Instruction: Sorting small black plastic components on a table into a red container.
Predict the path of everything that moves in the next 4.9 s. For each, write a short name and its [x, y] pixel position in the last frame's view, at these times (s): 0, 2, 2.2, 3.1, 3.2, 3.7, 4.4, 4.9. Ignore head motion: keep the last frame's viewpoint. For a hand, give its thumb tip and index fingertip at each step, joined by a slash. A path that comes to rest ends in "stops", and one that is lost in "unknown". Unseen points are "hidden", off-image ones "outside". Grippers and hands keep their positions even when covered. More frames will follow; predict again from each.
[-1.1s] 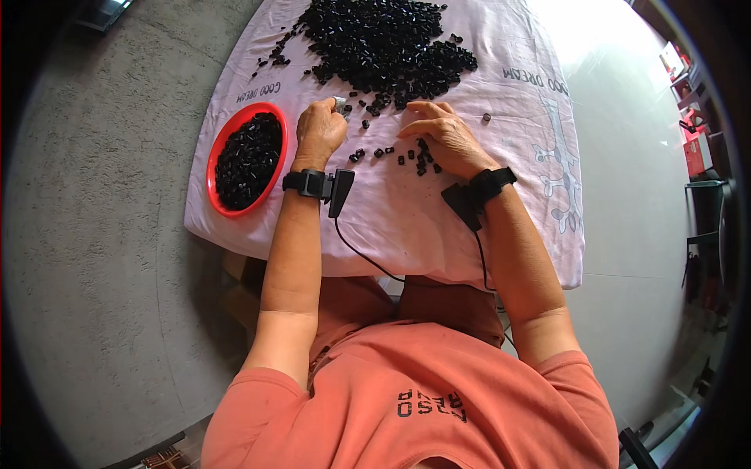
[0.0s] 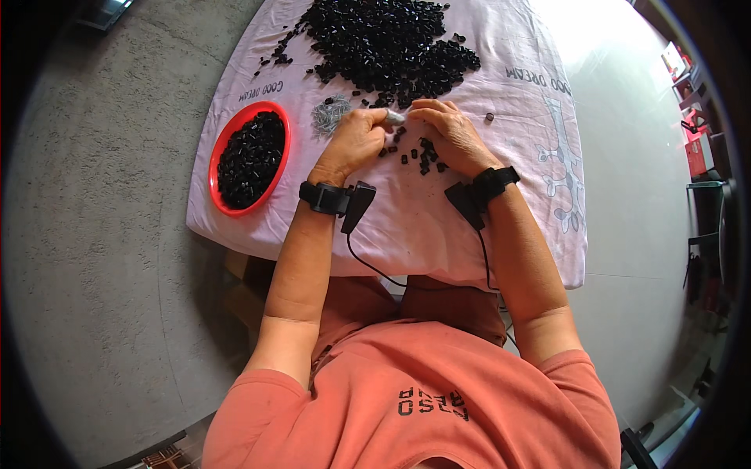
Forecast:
left hand: [372, 128]/[391, 120] [382, 142]/[404, 141] [372, 143]/[394, 137] [366, 144]/[380, 139] [361, 135]/[374, 130] [361, 113]/[372, 103] [363, 85]/[363, 63] [366, 75]/[375, 59]
right hand: [429, 131]/[410, 116] [448, 111]/[435, 102] [445, 112]/[432, 103] [412, 139]/[410, 127] [409, 143]/[409, 129] [411, 155]/[411, 136] [438, 122]/[430, 108] [447, 107]/[441, 87]

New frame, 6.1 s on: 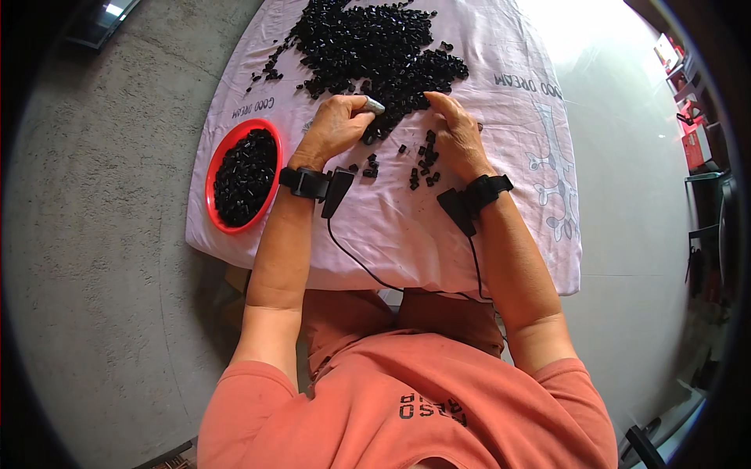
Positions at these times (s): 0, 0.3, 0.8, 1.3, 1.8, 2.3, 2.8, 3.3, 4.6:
bunch of small black plastic parts: [381, 113] [385, 109] [376, 119] [376, 119] [372, 124] [379, 138] stops
left hand: [368, 116]/[376, 110] [381, 108]/[390, 94] [334, 113]/[349, 103] [335, 110]/[348, 97] [348, 115]/[360, 102] [338, 108]/[352, 95] [339, 108]/[352, 96] [333, 109]/[341, 101] [318, 139]/[332, 132]

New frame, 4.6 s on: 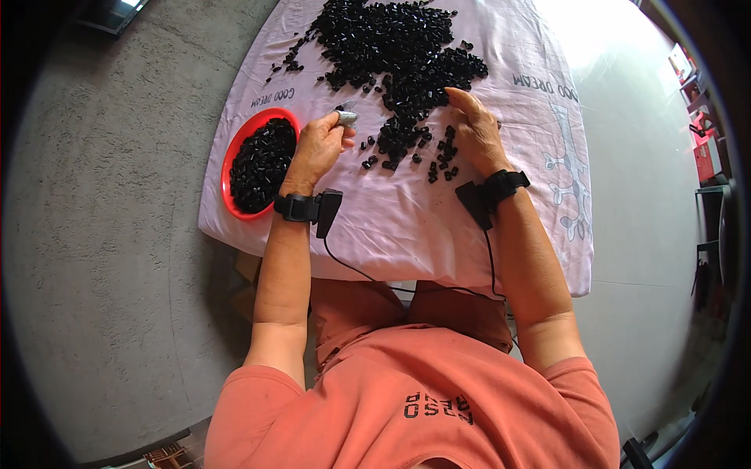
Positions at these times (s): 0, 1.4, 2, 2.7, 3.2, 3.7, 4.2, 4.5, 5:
left hand: [340, 129]/[354, 123] [368, 145]/[371, 134] [372, 83]/[375, 77] [395, 80]/[401, 76] [400, 90]/[407, 84] [367, 105]/[371, 98] [378, 105]/[383, 100] [379, 110]/[383, 105] [410, 115]/[414, 108]
right hand: [462, 118]/[448, 91] [434, 138]/[428, 122] [453, 119]/[444, 95] [450, 117]/[439, 92] [452, 115]/[442, 90] [448, 114]/[436, 95] [439, 124]/[425, 108] [437, 125]/[423, 113] [445, 117]/[432, 106]

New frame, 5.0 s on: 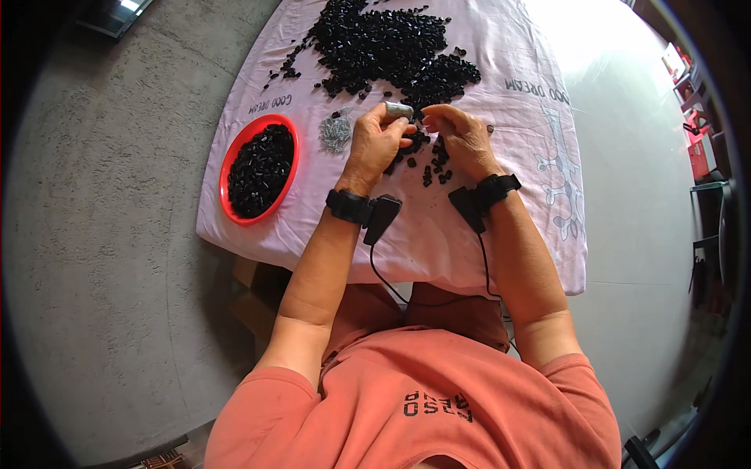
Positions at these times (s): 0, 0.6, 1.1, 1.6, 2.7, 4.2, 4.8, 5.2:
small black plastic piece: hidden [423, 134] [392, 142] [402, 156] [411, 138] [404, 147] [402, 148] [395, 153]
left hand: [404, 120]/[409, 114] [417, 127]/[423, 122] [396, 145]/[390, 129] [403, 161]/[396, 144] [329, 167]/[329, 159] [348, 162]/[342, 160] [363, 152]/[362, 148] [375, 150]/[375, 148]
right hand: [439, 122]/[426, 111] [449, 118]/[434, 101] [427, 121]/[424, 120] [409, 148]/[408, 151] [417, 138]/[411, 136] [408, 148]/[404, 145] [408, 149]/[397, 146] [402, 153]/[393, 150]

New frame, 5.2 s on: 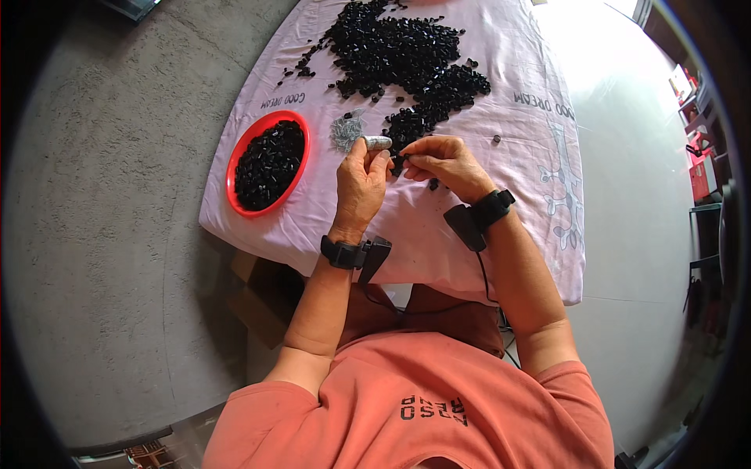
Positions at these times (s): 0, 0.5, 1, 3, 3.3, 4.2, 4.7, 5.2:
small black plastic piece: [404, 157] [400, 163] [399, 166] [401, 158] [419, 135] [415, 141] [405, 154] [402, 158]
small black plastic piece: hidden hidden hidden hidden hidden [394, 176] [392, 163] [393, 153]
left hand: [385, 152]/[385, 151] [392, 154]/[390, 151] [389, 157]/[385, 152] [390, 154]/[389, 145] [378, 166]/[381, 160] [388, 179]/[385, 171] [390, 166]/[393, 161] [391, 157]/[393, 149]
right hand: [411, 157]/[402, 154] [407, 164]/[399, 160] [406, 165]/[398, 164] [409, 157]/[405, 157] [425, 136]/[418, 136] [422, 140]/[416, 141] [412, 152]/[407, 154] [408, 157]/[403, 159]

